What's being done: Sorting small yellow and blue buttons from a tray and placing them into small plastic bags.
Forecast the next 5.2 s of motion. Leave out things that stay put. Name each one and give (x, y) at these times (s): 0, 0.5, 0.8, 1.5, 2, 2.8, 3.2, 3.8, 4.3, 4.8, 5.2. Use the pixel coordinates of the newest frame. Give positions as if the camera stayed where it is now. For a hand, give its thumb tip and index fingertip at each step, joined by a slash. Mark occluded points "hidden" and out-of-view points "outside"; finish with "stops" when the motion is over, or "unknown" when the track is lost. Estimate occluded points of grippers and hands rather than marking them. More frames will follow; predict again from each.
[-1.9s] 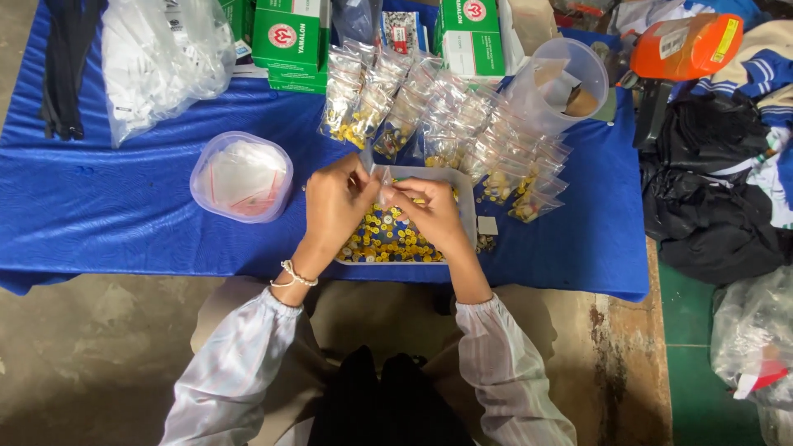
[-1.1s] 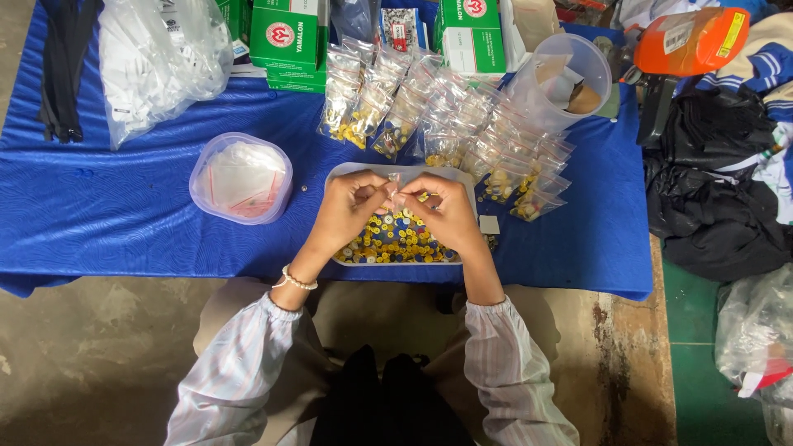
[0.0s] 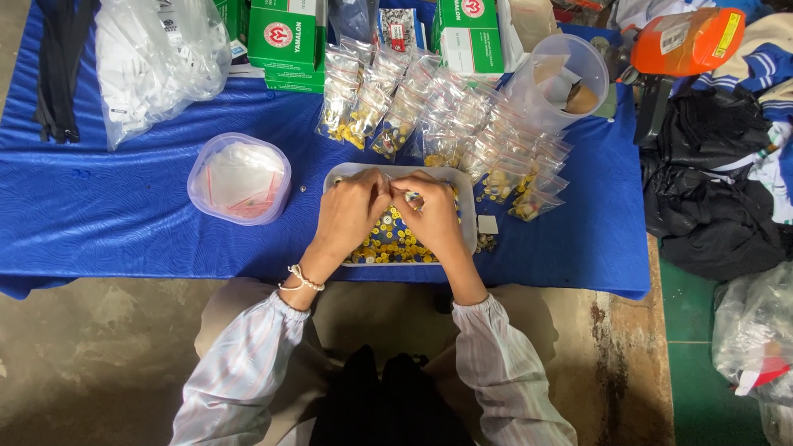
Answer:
small clear zip bag: (390, 188) (397, 190) (415, 185) (377, 173) (386, 181) (404, 203) (388, 181) (377, 169) (387, 187) (415, 214) (405, 206)
left hand: (386, 191)/(377, 198) (369, 184)/(378, 175) (423, 209)/(414, 181) (385, 187)/(380, 157) (391, 195)/(387, 164) (409, 213)/(402, 194) (398, 192)/(390, 170) (388, 187)/(377, 151) (390, 202)/(392, 172) (419, 225)/(412, 203) (415, 213)/(400, 195)
right hand: (397, 190)/(384, 189) (407, 198)/(412, 183) (410, 191)/(420, 180) (369, 245)/(391, 230) (381, 243)/(379, 231) (421, 193)/(412, 181) (429, 187)/(422, 181) (346, 247)/(335, 224) (403, 227)/(398, 221) (421, 213)/(424, 199) (414, 199)/(413, 191)

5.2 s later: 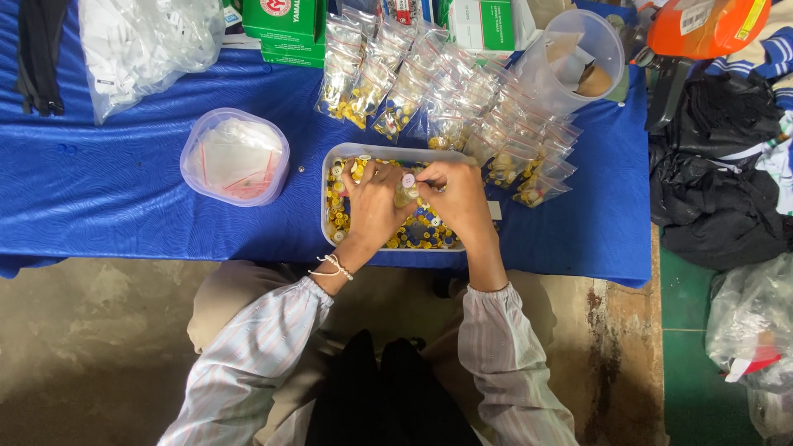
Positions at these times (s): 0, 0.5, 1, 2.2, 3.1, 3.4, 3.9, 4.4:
small clear zip bag: (406, 190) (403, 179) (382, 159) (414, 196) (380, 159) (383, 159) (412, 194) (410, 195)
left hand: (417, 198)/(402, 178) (414, 190)/(402, 173) (402, 175)/(392, 140) (422, 206)/(412, 190) (393, 173)/(385, 142) (396, 175)/(386, 141) (416, 209)/(415, 183) (419, 205)/(411, 182)
right hand: (416, 183)/(415, 174) (437, 166)/(427, 155) (349, 232)/(355, 215) (420, 180)/(423, 177) (367, 227)/(390, 232) (364, 232)/(368, 231) (427, 190)/(425, 177) (420, 185)/(416, 174)

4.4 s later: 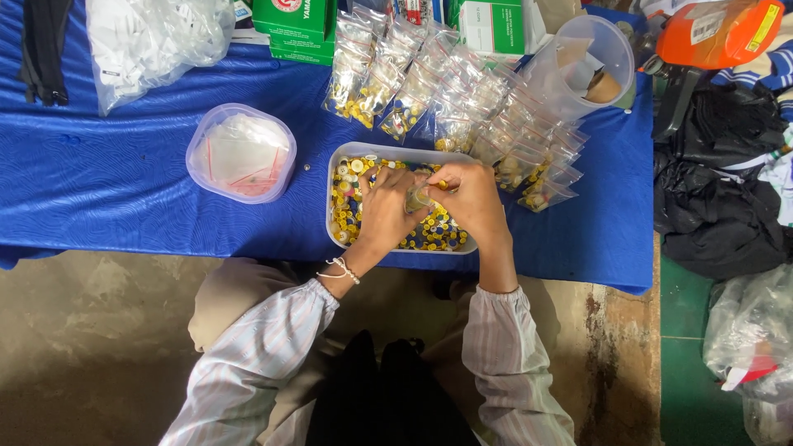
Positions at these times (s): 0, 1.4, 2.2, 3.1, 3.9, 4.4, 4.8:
small clear zip bag: (419, 196) (354, 102) (344, 109) stops
small clear zip bag: hidden hidden hidden (229, 176) (402, 139) (408, 188) (402, 167)
left hand: (425, 207)/(419, 183) (342, 87)/(356, 86) (296, 70)/(292, 59) (234, 173)/(227, 168) (378, 149)/(358, 117) (406, 186)/(413, 185) (391, 168)/(383, 179)
right hand: (428, 186)/(424, 176) (438, 174)/(424, 162) (429, 180)/(423, 165) (427, 186)/(419, 167) (422, 165)/(425, 168) (407, 176)/(421, 186) (415, 170)/(410, 176)

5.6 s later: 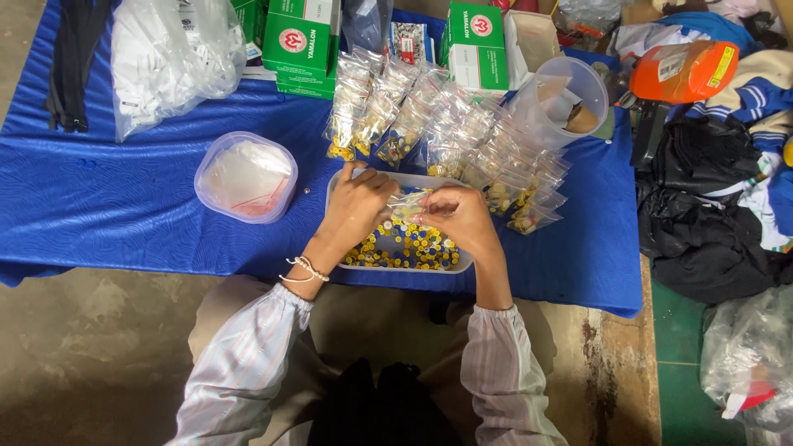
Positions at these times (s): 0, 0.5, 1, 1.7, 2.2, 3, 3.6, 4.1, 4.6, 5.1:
small clear zip bag: (406, 204) (406, 209) (371, 172) (381, 184) (396, 198) (407, 203) (385, 177) (391, 183) (407, 211) (410, 209)
left hand: (386, 212)/(394, 192) (409, 220)/(409, 201) (377, 186)/(371, 162) (384, 198)/(380, 173) (395, 213)/(392, 190) (411, 217)/(408, 195) (397, 191)/(392, 161) (394, 199)/(395, 171) (402, 218)/(403, 197) (410, 221)/(405, 202)
right hand: (413, 220)/(418, 206) (405, 218)/(409, 208) (354, 239)/(364, 204) (379, 254)/(377, 251) (424, 213)/(420, 198) (421, 204)/(421, 189) (353, 236)/(360, 223) (379, 251)/(375, 246) (425, 213)/(420, 205) (425, 202)/(419, 193)

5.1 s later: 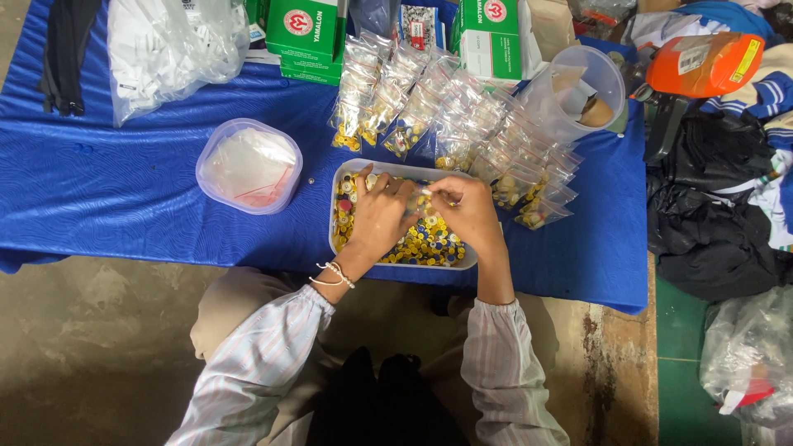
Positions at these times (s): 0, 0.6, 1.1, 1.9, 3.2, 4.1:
small clear zip bag: (416, 202) (412, 195) (393, 172) (409, 201) (398, 173) (409, 203)
left hand: (416, 214)/(411, 194) (417, 208)/(411, 187) (409, 184)/(404, 156) (408, 212)/(410, 192) (389, 181)/(391, 151) (404, 214)/(406, 191)
right hand: (433, 195)/(426, 185) (444, 194)/(433, 185) (393, 243)/(415, 221) (432, 207)/(425, 198) (401, 202)/(407, 198) (417, 203)/(419, 194)

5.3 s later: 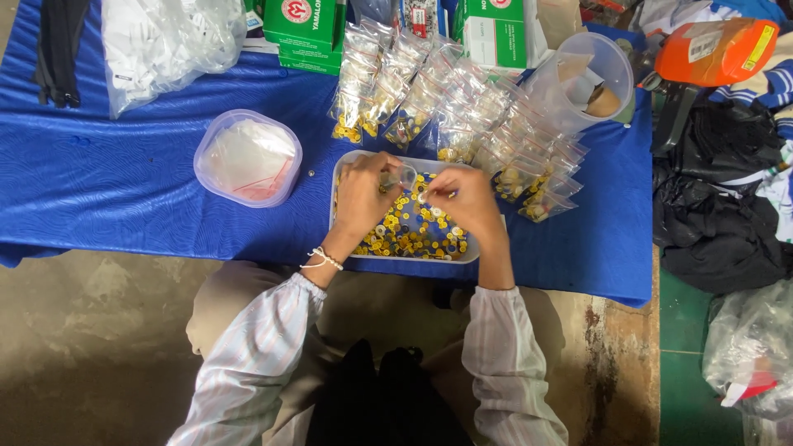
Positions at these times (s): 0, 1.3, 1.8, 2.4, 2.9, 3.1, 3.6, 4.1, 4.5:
small clear zip bag: (398, 180) (419, 170) (383, 124) (376, 119) stops
small clear zip bag: hidden hidden hidden hidden hidden (266, 150) (402, 191) (405, 183) (411, 176)
left hand: (399, 190)/(399, 169) (412, 178)/(421, 177) (383, 117)/(378, 115) (279, 92)/(274, 78) (239, 169)/(232, 174) (255, 154)/(251, 156) (404, 191)/(408, 192) (397, 178)/(405, 171) (406, 172)/(398, 181)
right hand: (429, 197)/(424, 185) (447, 165)/(448, 148) (450, 161)/(452, 150) (462, 170)/(463, 159) (463, 190)/(464, 180) (447, 190)/(445, 177) (407, 188)/(407, 177) (415, 177)/(408, 161) (422, 171)/(411, 175)

